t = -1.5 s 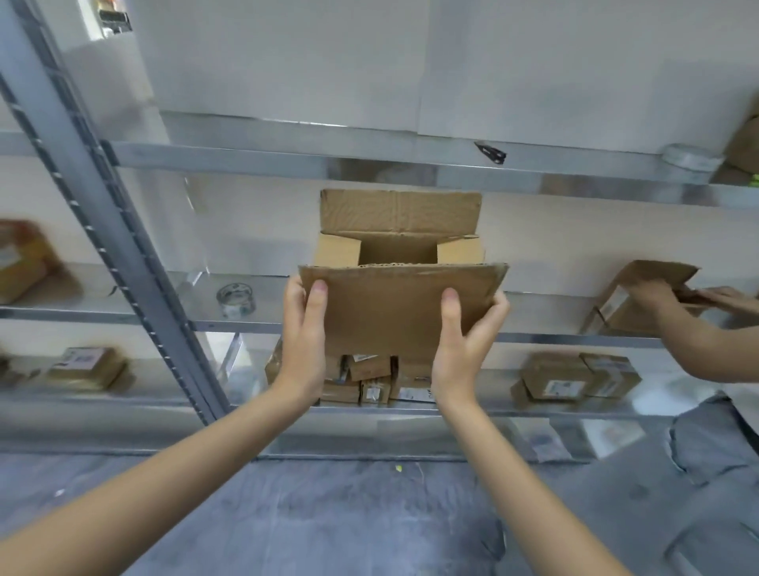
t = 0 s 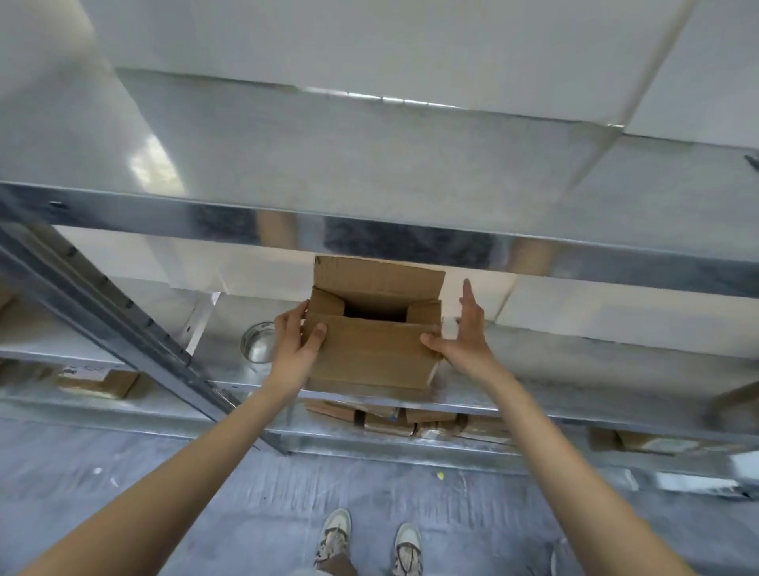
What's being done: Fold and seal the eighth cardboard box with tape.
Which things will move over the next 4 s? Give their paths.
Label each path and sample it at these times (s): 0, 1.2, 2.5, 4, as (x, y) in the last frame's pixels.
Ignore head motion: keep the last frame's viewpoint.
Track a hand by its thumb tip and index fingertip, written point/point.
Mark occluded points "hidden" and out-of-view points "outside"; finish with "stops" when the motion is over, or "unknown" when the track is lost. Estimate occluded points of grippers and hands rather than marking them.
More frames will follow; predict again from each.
roll of clear tape: (261, 342) (287, 292) (386, 306) (399, 310)
left hand: (322, 323)/(309, 299) (282, 274)/(286, 294) (383, 282)/(391, 290) (385, 298)/(393, 283)
right hand: (418, 336)/(462, 283) (413, 328)/(395, 299) (412, 288)/(403, 301) (440, 327)/(446, 330)

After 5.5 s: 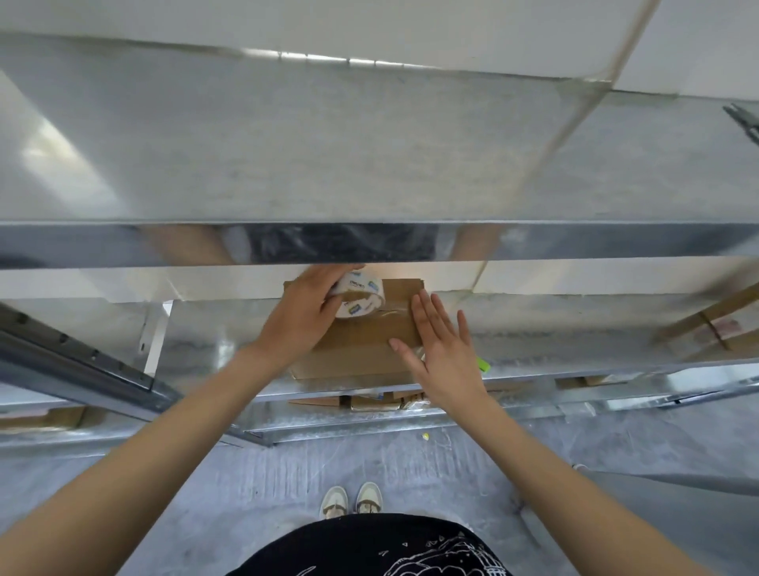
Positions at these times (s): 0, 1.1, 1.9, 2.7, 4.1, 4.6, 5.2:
brown cardboard box: (359, 327) (359, 327) (357, 317) (352, 319) (348, 307) (359, 306) (344, 310)
roll of clear tape: (356, 295) (257, 314) (265, 314) (239, 325) (266, 297) (266, 312) (281, 290)
left hand: (339, 292)/(356, 262) (270, 294)/(275, 297) (274, 300)/(272, 307) (257, 317)/(256, 323) (218, 299)/(235, 275) (227, 323)/(239, 278) (281, 294)/(297, 307)
right hand: (394, 339)/(417, 296) (389, 338)/(414, 300) (274, 346)/(308, 288) (275, 368)/(272, 269) (353, 347)/(378, 252) (271, 343)/(277, 253) (296, 334)/(326, 242)

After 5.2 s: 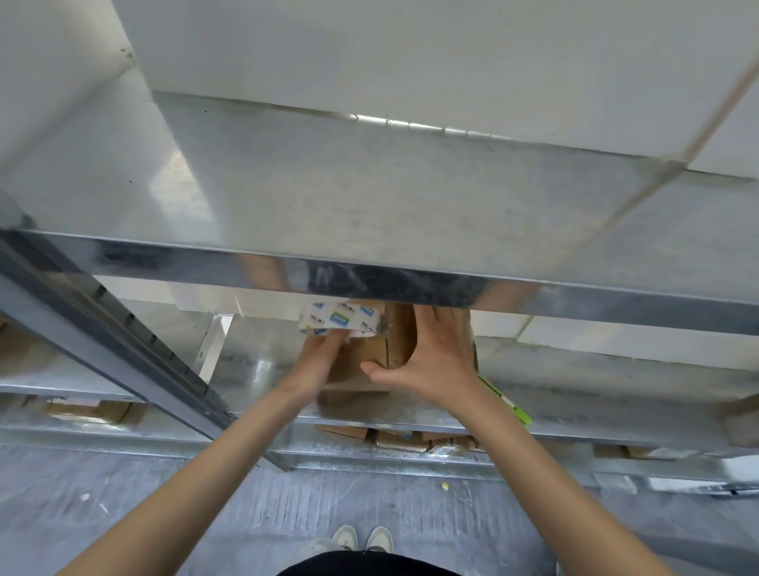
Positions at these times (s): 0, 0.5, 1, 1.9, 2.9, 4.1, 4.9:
brown cardboard box: (401, 344) (364, 353) (395, 366) (385, 368) (387, 368) (356, 339) (396, 352)
roll of clear tape: (344, 318) (322, 324) (367, 340) (297, 348) (299, 366) (337, 308) (323, 310)
left hand: (344, 322)/(356, 336) (295, 318)/(303, 302) (343, 337)/(346, 322) (247, 353)/(294, 312) (257, 387)/(297, 340) (325, 301)/(318, 313) (248, 341)/(277, 323)
right hand: (360, 362)/(397, 280) (388, 367)/(427, 312) (425, 383)/(451, 324) (387, 400)/(430, 331) (335, 404)/(383, 321) (352, 370)/(396, 289) (422, 388)/(444, 305)

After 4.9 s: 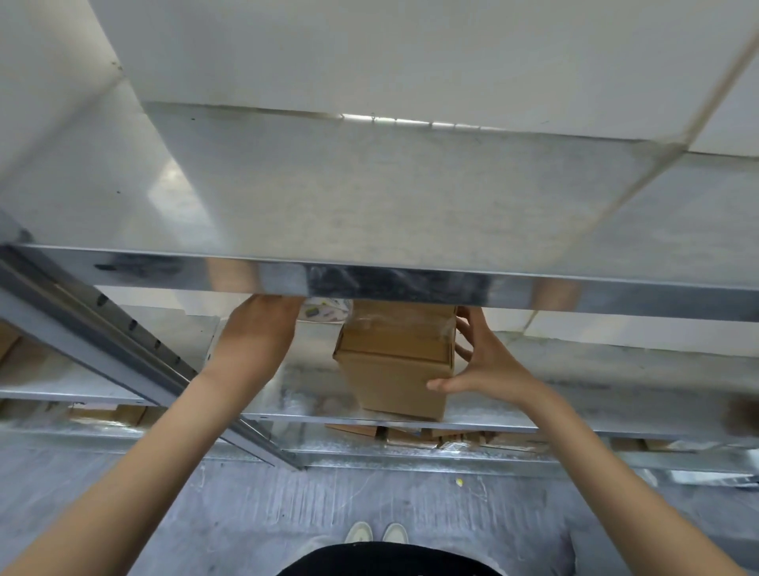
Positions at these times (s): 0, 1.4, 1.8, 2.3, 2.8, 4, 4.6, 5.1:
brown cardboard box: (397, 350) (428, 346) (435, 345) (433, 344) (432, 342) (429, 350) (430, 356) (409, 358)
roll of clear tape: (323, 310) (381, 401) (386, 397) (372, 405) (369, 406) (309, 343) stops
green utility knife: hidden (493, 375) (530, 325) (447, 361) (415, 374) (499, 359) (502, 375) (507, 397)
left hand: (250, 343)/(277, 325) (400, 368)/(410, 322) (409, 369)/(416, 320) (406, 373)/(411, 320) (404, 372)/(411, 318) (321, 363)/(325, 349) (383, 330)/(390, 343) (414, 316)/(407, 316)
right hand: (423, 385)/(445, 301) (500, 381)/(508, 379) (526, 336)/(526, 337) (458, 363)/(483, 402) (431, 375)/(434, 385) (506, 385)/(512, 365) (493, 305)/(475, 311) (496, 348)/(473, 356)

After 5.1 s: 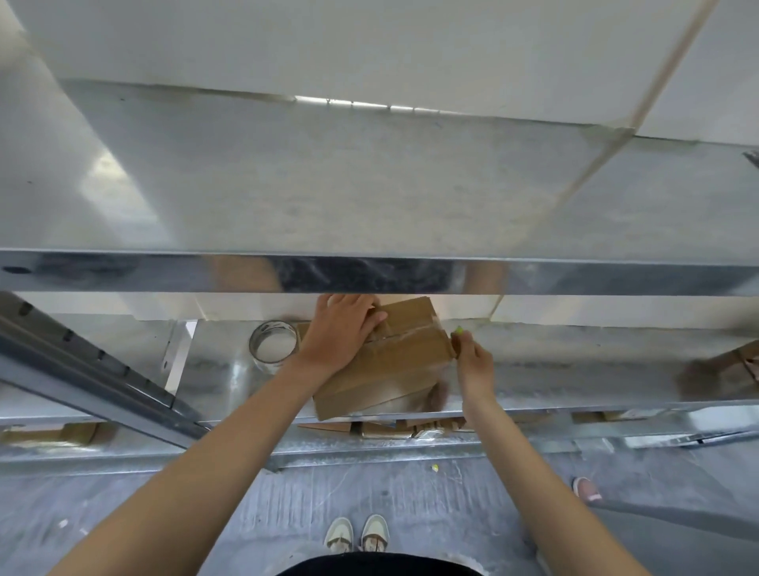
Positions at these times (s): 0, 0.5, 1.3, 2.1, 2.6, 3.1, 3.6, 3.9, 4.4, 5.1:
brown cardboard box: (379, 350) (368, 344) (375, 348) (392, 360) (380, 343) (397, 347) (392, 351) (393, 350) (388, 392) (522, 555)
left hand: (383, 307)/(376, 309) (357, 373)/(296, 319) (340, 397)/(293, 325) (310, 316)/(331, 334) (349, 357)/(324, 325) (328, 332)/(340, 318) (328, 328)/(343, 323) (326, 331)/(338, 332) (306, 344)/(332, 376) (479, 575)/(470, 548)
right hand: (464, 335)/(443, 344) (427, 335)/(436, 306) (311, 377)/(313, 327) (467, 304)/(457, 331) (432, 303)/(446, 280) (335, 357)/(333, 321) (442, 370)/(442, 333) (464, 339)/(471, 327) (478, 348)/(450, 359) outside

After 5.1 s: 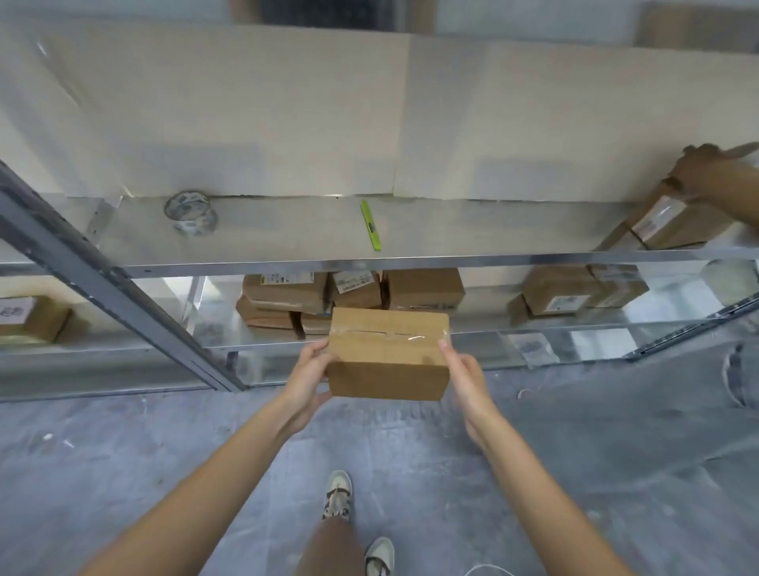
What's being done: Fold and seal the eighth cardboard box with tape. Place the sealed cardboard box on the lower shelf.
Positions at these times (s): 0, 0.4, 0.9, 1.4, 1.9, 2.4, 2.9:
brown cardboard box: (389, 353) (387, 326) (355, 296) (358, 285) (354, 285) (341, 281) (341, 273)
left hand: (340, 353)/(338, 339) (345, 356)/(337, 323) (322, 295)/(315, 303) (321, 280)/(323, 280) (320, 281)/(322, 283) (311, 309)/(298, 273) (313, 303)/(300, 275)
right hand: (442, 343)/(440, 364) (424, 350)/(435, 324) (395, 312)/(402, 296) (399, 286)/(399, 286) (384, 283)/(390, 282) (376, 303)/(387, 277) (370, 311)/(385, 279)

